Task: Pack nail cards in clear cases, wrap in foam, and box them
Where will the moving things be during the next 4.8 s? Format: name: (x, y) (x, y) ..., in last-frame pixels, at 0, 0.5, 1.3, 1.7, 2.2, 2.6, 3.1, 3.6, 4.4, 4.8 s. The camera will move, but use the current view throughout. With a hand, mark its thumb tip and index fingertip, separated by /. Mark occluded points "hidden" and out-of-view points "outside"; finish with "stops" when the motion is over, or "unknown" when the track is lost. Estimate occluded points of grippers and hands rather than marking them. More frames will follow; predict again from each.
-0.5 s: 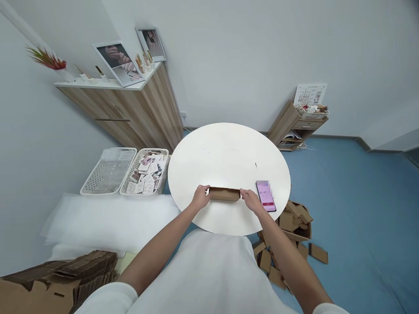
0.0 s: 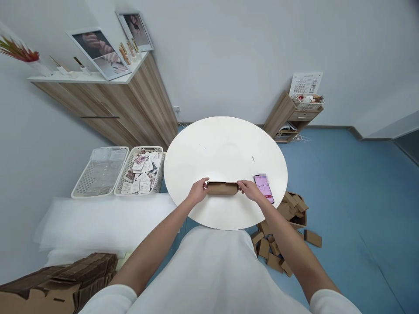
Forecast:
brown cardboard mailer box: (222, 188) (224, 189) (224, 190) (224, 190) (224, 190) (224, 189) (223, 190) (227, 189) (224, 195) (224, 196)
left hand: (209, 189)/(210, 180) (210, 184)/(210, 183) (210, 182)/(211, 185) (210, 182)/(211, 185) (210, 183)/(211, 185) (211, 183)/(211, 185) (210, 187)/(208, 185) (213, 195)/(213, 189) (216, 201)/(212, 197) (210, 198)/(207, 195)
right hand: (239, 183)/(238, 190) (240, 184)/(236, 186) (242, 189)/(236, 186) (242, 190)/(236, 186) (243, 189)/(237, 186) (242, 190)/(237, 186) (239, 188)/(239, 185) (241, 196)/(240, 189) (237, 200)/(238, 197) (239, 202)/(239, 198)

